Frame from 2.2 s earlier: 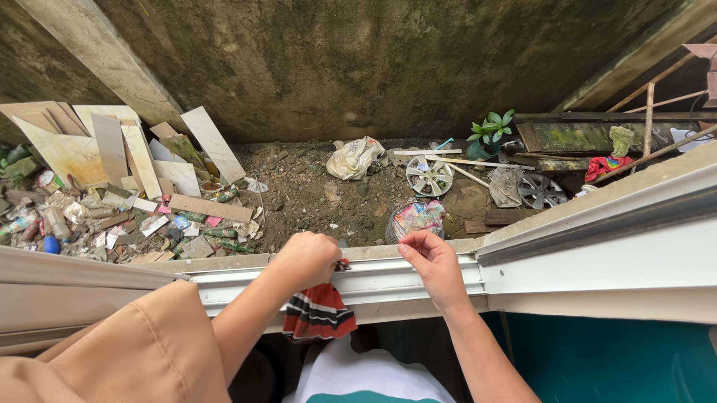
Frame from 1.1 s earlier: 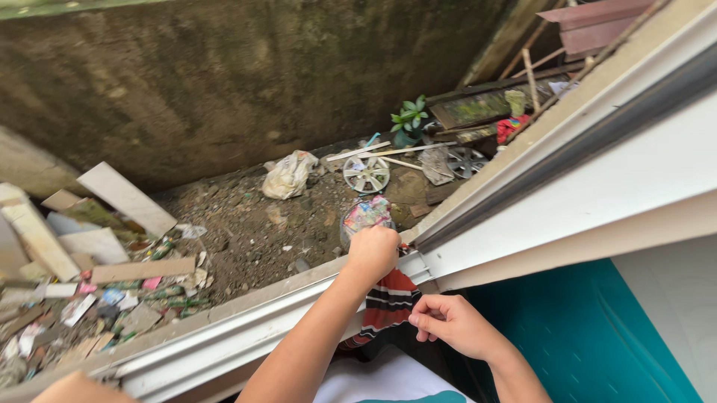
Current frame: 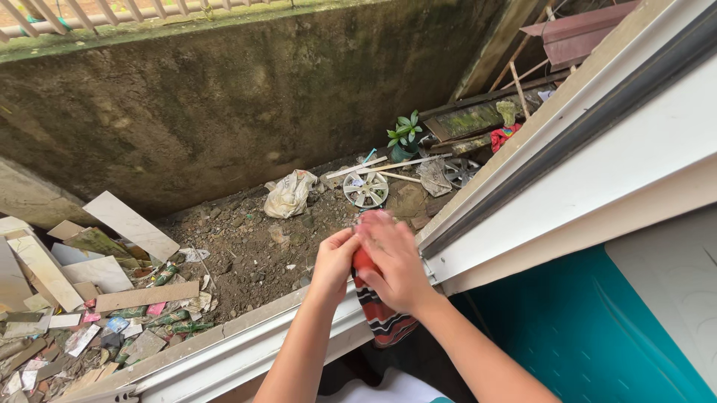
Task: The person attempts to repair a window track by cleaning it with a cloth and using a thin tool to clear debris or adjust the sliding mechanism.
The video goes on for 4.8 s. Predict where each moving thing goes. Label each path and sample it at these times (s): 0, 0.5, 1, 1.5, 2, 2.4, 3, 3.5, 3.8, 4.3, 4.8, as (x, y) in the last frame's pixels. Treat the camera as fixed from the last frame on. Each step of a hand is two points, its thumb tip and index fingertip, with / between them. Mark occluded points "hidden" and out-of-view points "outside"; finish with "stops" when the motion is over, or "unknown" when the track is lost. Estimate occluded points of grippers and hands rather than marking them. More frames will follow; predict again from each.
red, black and white striped cloth: (379, 302) (374, 297) (358, 330) (309, 344) (313, 341) (321, 334) (367, 325) (405, 297) (419, 296) (421, 296) (370, 318)
left hand: (356, 233)/(364, 237) (344, 249)/(348, 241) (229, 331)/(226, 321) (218, 345)/(212, 328) (223, 334)/(220, 320) (246, 306)/(242, 296) (256, 311)/(253, 308) (249, 314)/(246, 314) (249, 310)/(246, 310) (254, 306)/(252, 303) (371, 271)/(365, 251)
right hand: (373, 251)/(373, 222) (368, 237)/(357, 221) (300, 301)/(288, 288) (238, 323)/(235, 319) (259, 308)/(249, 304) (280, 306)/(284, 296) (303, 298)/(307, 290) (390, 252)/(388, 247) (413, 244)/(414, 241) (404, 238)/(405, 237) (392, 286)/(379, 264)

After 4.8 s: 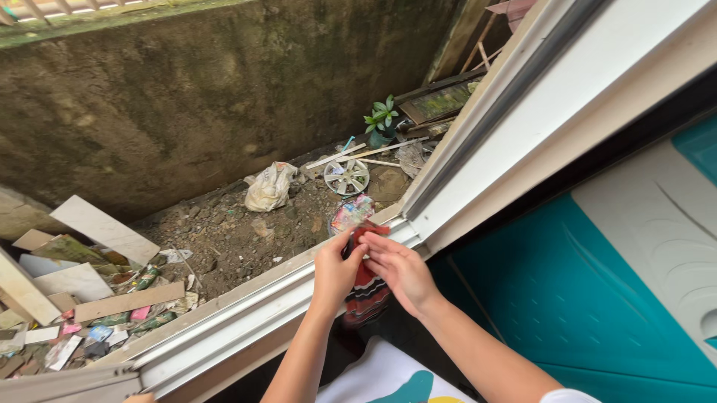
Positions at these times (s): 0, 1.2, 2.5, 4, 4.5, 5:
red, black and white striped cloth: (365, 289) (384, 273) stops
left hand: (363, 244)/(356, 227) (378, 235)/(382, 228) (394, 239)/(390, 230) stops
right hand: (384, 256)/(370, 238) (411, 269)/(400, 264) (408, 279)/(397, 277) (407, 268)/(397, 266) (415, 281)/(405, 279) (408, 278)/(399, 277)

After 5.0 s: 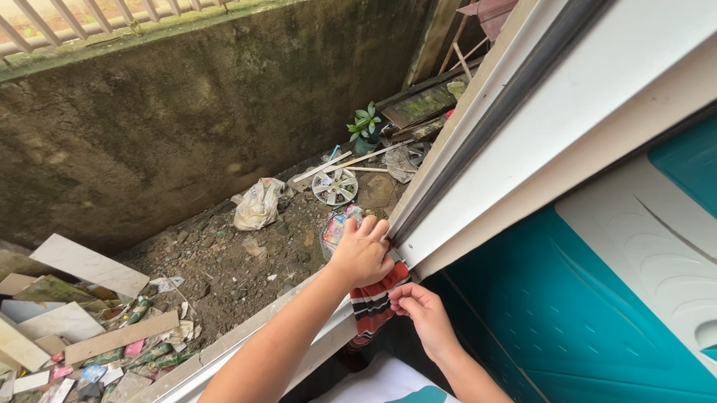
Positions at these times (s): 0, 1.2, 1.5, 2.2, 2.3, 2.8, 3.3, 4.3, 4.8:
red, black and white striped cloth: (375, 300) (371, 302) (370, 303) (372, 302) (372, 301) (376, 304) (377, 306) (386, 315) (386, 317)
left hand: (386, 261)/(378, 252) (371, 255)/(379, 250) (376, 255)/(375, 251) (372, 253)/(381, 246) (375, 254)/(383, 247) (377, 259)/(374, 257) (373, 258)/(386, 245) (331, 289)/(333, 283) (348, 282)/(352, 260)
right hand: (401, 301)/(392, 301) (397, 295)/(387, 294) (396, 302)/(386, 301) (402, 308)/(391, 306) (402, 307)/(391, 305) (398, 308)/(387, 307) (407, 314)/(396, 313) (383, 261)/(386, 258) (381, 256)/(374, 253)

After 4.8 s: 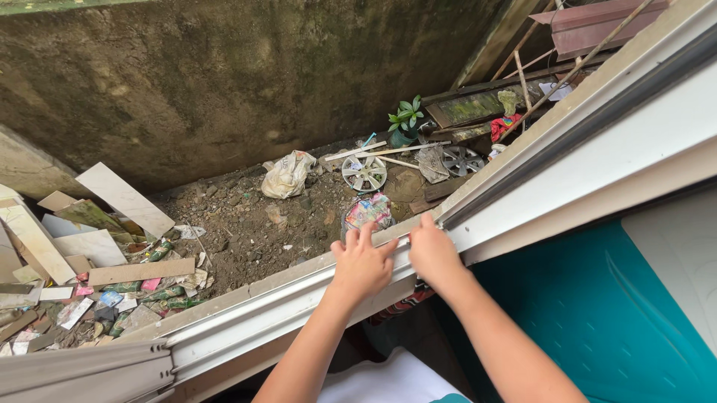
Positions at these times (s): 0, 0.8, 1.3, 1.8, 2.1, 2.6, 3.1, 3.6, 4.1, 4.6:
red, black and white striped cloth: (411, 299) (405, 292) (415, 280) (416, 269) (407, 263) (383, 262) (378, 254) (389, 258) (378, 264) (373, 262)
left hand: (385, 257)/(392, 237) (342, 229)/(339, 235) (350, 231)/(347, 233) (386, 240)/(379, 230) (380, 221)/(379, 213) (364, 204)/(368, 182) (363, 203)/(369, 173) (373, 200)/(366, 163) (339, 189)/(356, 178) (340, 189)/(363, 184)
right hand: (418, 240)/(411, 236) (403, 242)/(384, 235) (420, 235)/(419, 228) (409, 229)/(410, 222) (405, 222)/(398, 219) (402, 154)/(406, 124) (391, 171)/(392, 140) (384, 176)/(376, 172) (378, 207)/(372, 166) (375, 188)/(365, 163)

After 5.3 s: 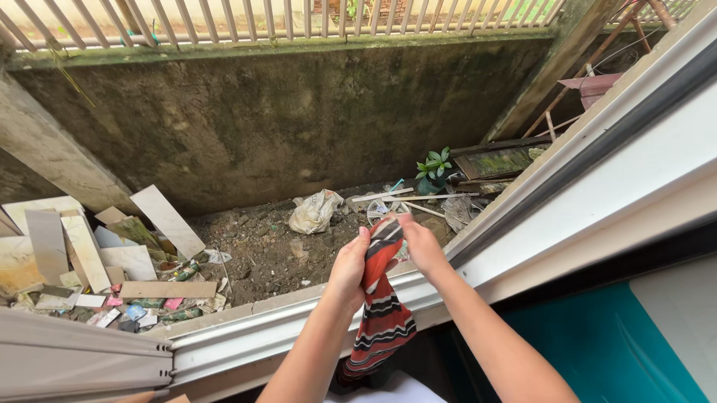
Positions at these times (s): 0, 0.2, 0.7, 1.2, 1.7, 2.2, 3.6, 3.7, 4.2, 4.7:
red, black and white striped cloth: (381, 302) (382, 306) (387, 335) (395, 338) (393, 339) (395, 327) (390, 328) (389, 331) (397, 335) (397, 334)
left hand: (362, 228)/(385, 230) (371, 228)/(387, 232) (419, 273)/(420, 265) (428, 279)/(426, 277) (428, 282)/(424, 281) (428, 274)/(412, 257) (414, 280)/(403, 281) (416, 281)/(406, 281) (426, 277)/(421, 276) (420, 281)/(424, 273)
right hand: (403, 215)/(391, 223) (402, 248)/(401, 233) (434, 317)/(423, 308) (442, 338)/(432, 330) (423, 317)/(414, 313) (434, 323)/(425, 317) stops

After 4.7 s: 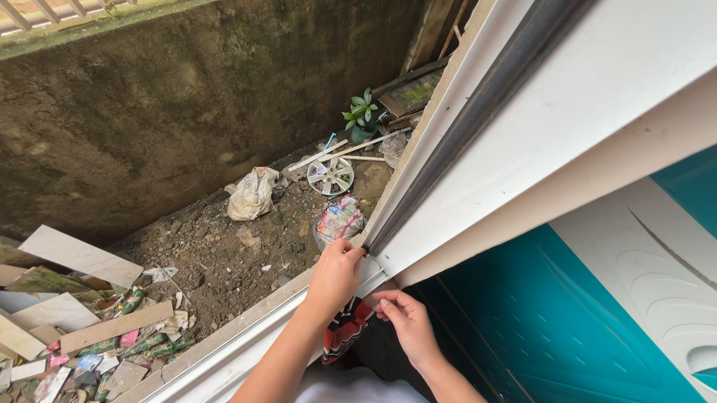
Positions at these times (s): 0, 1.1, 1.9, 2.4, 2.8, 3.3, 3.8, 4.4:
left hand: (358, 260)/(361, 251) (345, 275)/(354, 257) (363, 257)/(364, 255) (361, 257)/(360, 256) (356, 265)/(358, 259) (352, 263)/(372, 257) (358, 264)/(362, 258) (353, 269)/(367, 257)

